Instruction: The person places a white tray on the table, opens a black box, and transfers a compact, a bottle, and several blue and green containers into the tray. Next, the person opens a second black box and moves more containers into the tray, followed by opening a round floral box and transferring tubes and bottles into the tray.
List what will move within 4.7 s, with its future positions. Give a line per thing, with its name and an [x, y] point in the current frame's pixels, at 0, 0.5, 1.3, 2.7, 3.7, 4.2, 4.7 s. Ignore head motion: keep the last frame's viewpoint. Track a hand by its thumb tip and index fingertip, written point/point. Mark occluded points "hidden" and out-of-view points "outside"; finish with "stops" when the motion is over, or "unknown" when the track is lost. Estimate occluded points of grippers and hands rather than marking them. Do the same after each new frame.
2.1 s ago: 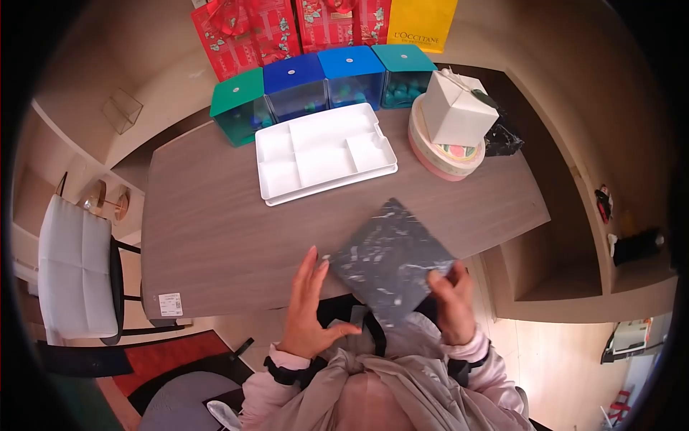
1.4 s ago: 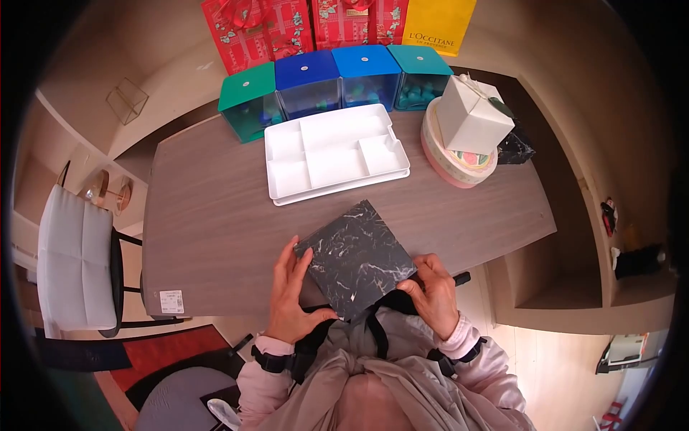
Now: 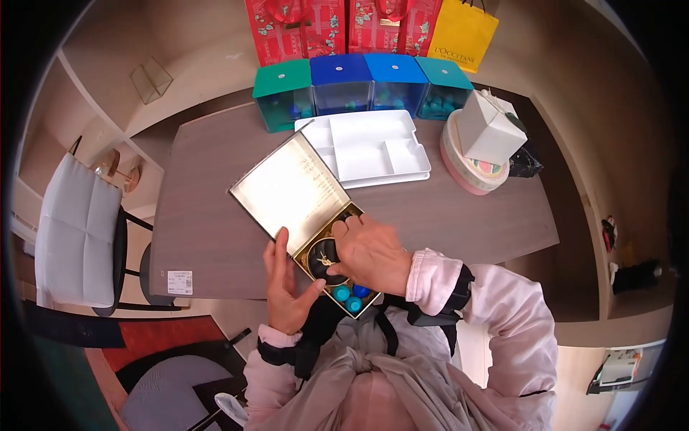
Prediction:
black marble box with shredded filler: [323, 237] [292, 236] [282, 235] hidden [277, 239] stops
round black and gold compact: [327, 259] [322, 136] [316, 126] stops
amber bottle with black cap: [324, 231] [324, 231] [324, 231] hidden [321, 214] [302, 132] [304, 133]
left hand: [326, 279]/[283, 230] [280, 272]/[245, 223] [278, 271]/[244, 224] unknown
right hand: [336, 271]/[346, 238] [335, 143]/[333, 121] [313, 147]/[310, 140] [312, 244]/[313, 234] [321, 216]/[317, 189] [305, 129]/[306, 116] [312, 177]/[306, 162]

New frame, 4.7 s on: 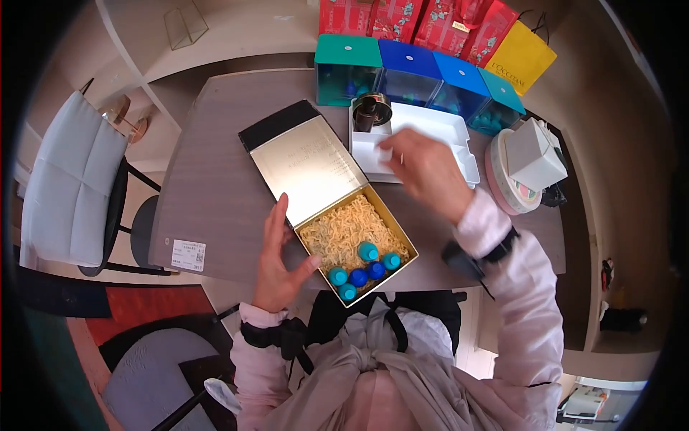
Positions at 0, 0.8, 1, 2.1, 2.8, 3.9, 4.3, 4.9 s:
black marble box with shredded filler: [339, 224] [359, 221] [359, 221] [359, 221] [359, 221] [359, 221] [359, 221] [337, 227]
pair of small teal containers: [380, 256] [397, 189] [394, 153] [381, 161] stops
pair of small blue containers: [367, 274] [367, 274] [367, 274] [359, 275] [375, 139] stops
pair of small teal containers: [342, 283] [340, 276] [344, 281] [337, 288] [335, 281] [375, 153] [372, 145] [370, 147]
left hand: [321, 256]/[283, 197] [358, 291]/[355, 264] [357, 293]/[361, 267] [333, 290]/[341, 278] [330, 289]/[336, 280] [368, 153]/[371, 145] [357, 158]/[369, 146] [281, 213]/[271, 185]
right hand: [385, 167]/[384, 149] [408, 191]/[409, 178] [401, 149]/[403, 143] [362, 272]/[360, 264] [379, 137]/[378, 124] [423, 241]/[421, 231] [430, 257]/[430, 246] [381, 293]/[391, 248]

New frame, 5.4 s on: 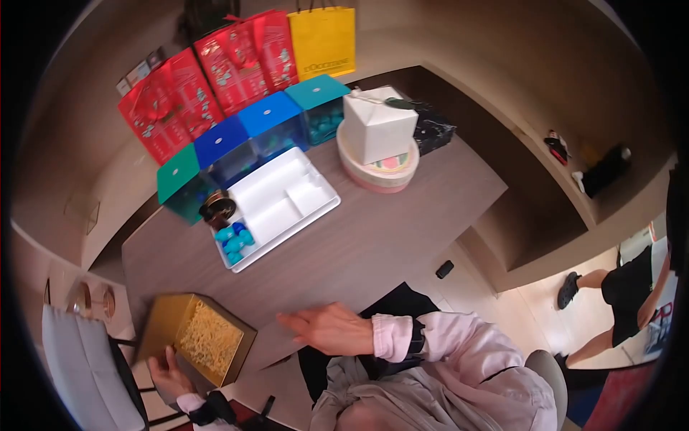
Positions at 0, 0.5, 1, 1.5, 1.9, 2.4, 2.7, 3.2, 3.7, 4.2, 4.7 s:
black marble box with shredded filler: [199, 338] [211, 344] [212, 334] [187, 304] [178, 313] stops
black marble box with cream lining: [432, 128] [432, 128] [425, 127] [427, 132] [431, 133] [470, 182] [436, 224] [289, 297] [298, 311] [266, 308] [259, 306]
left hand: [168, 349]/[163, 347] [173, 361]/[171, 347] [231, 371]/[207, 342] [202, 338]/[176, 307] [228, 335]/[205, 306] [292, 332]/[274, 306] [334, 335]/[319, 311] [297, 349]/[284, 351] [306, 366]/[295, 365] [225, 333]/[204, 301] [220, 330]/[198, 310]
right hand: [298, 339]/[281, 313] [435, 203]/[434, 195] [441, 126]/[450, 126] [454, 131]/[462, 133] [453, 129]/[464, 131] [499, 187]/[499, 190] [477, 231]/[479, 234] [336, 288]/[343, 282] [344, 301]/[342, 288] [302, 269]/[303, 262] [294, 302]/[286, 291]

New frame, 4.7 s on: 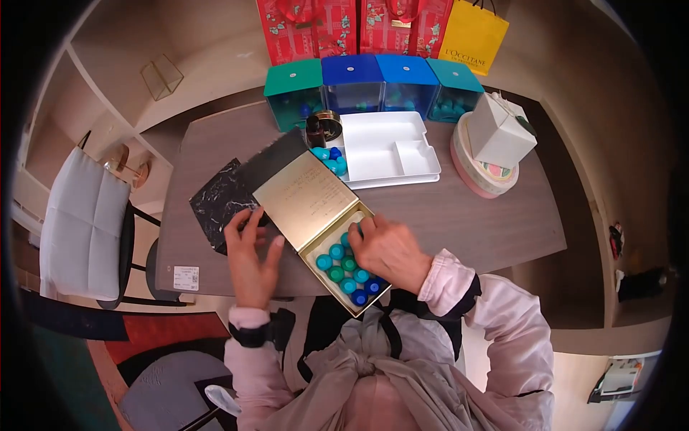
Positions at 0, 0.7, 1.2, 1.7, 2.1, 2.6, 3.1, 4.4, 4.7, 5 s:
teal and green container pair: [356, 231] [373, 156] [364, 165] stops
pair of small teal containers: [342, 246] [344, 239] [341, 235] [326, 225] [331, 206] [365, 155] [374, 153] hidden hidden hidden
teal and green container pair: [350, 261] [350, 261] [350, 261] [349, 260] [368, 216] [386, 172] [381, 165] stops
teal and green container pair: hidden hidden hidden hidden hidden [379, 243] [379, 243] [374, 157] stops
left hand: [275, 239]/[263, 210] [340, 254]/[356, 229] [339, 250]/[350, 233] [309, 232]/[309, 223] [306, 210]/[304, 204] [348, 152]/[343, 150] [355, 163]/[346, 159] [318, 266]/[326, 258] [319, 266]/[326, 257] [337, 284]/[337, 271]
right hand: [366, 246]/[365, 232] [379, 151]/[380, 143] [377, 156]/[375, 145] [363, 257]/[357, 246] [358, 269]/[352, 259] [395, 171]/[403, 170] [403, 188]/[404, 182] [382, 155]/[383, 150] [383, 264]/[370, 251] [383, 268]/[374, 257]

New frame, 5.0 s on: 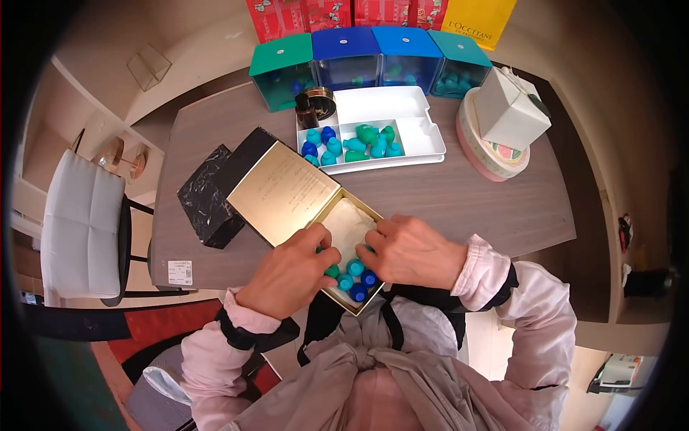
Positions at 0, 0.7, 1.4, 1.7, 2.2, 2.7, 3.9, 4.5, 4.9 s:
teal and green container pair: [328, 264] [327, 258] [321, 247] [321, 247] [315, 167] [321, 141] stops
pair of small blue containers: [381, 263] [381, 263] [381, 263] [381, 263] [381, 263] [381, 263] [372, 151] stops
pair of small teal containers: [350, 275] [350, 275] [350, 275] [350, 275] [350, 275] [350, 275] [356, 268] [356, 133] [362, 132]
left hand: [331, 280]/[330, 266] [316, 267]/[321, 255] [307, 262]/[308, 249] [311, 260]/[309, 246] [300, 180]/[300, 164] [303, 152]/[305, 140] [351, 267]/[357, 256] [349, 126]/[347, 115] [357, 122]/[348, 120]
right hand: [381, 261]/[371, 248] [382, 268]/[381, 253] [368, 133]/[370, 126] [395, 160]/[388, 149] [420, 222]/[418, 209] [434, 243]/[430, 228] [386, 149]/[387, 143] [416, 216]/[417, 205] [440, 223]/[442, 212]

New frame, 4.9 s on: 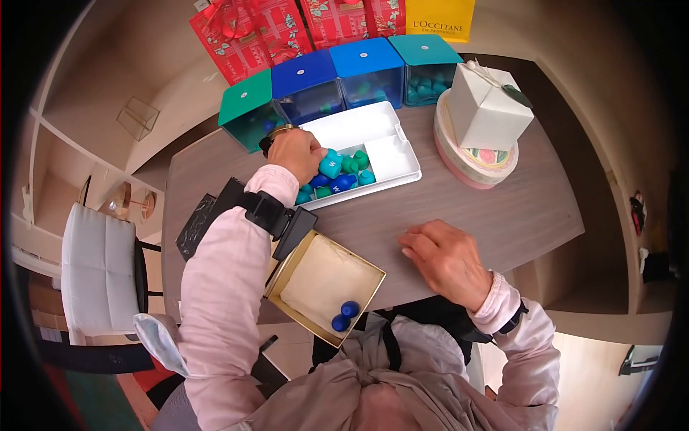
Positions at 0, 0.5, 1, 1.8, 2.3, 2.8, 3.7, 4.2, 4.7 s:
black marble box with cream lining: [312, 272] [312, 272] [312, 272] [303, 268] [303, 269] [300, 272] [327, 286] [257, 286] [185, 243]
small blue container: [350, 309] [348, 310] [346, 261] [344, 170] [347, 149] stops
small blue container: [340, 322] [340, 322] [345, 277] [355, 186] [367, 169] [364, 215] [385, 169] stops
left hand: [323, 156]/[314, 154] [303, 306]/[299, 293] [267, 302]/[255, 292] [267, 288]/[261, 278] [266, 289]/[260, 278] [261, 293]/[259, 288] [359, 346]/[309, 299] [285, 338]/[231, 315] [208, 273]/[161, 250]
right hand: [409, 253]/[409, 242] [365, 314]/[353, 303] [342, 326]/[337, 323] [356, 169]/[357, 159] [366, 154]/[370, 152] [393, 194]/[389, 181] [391, 181]/[391, 161] [383, 176]/[390, 164] [395, 176]/[396, 172]

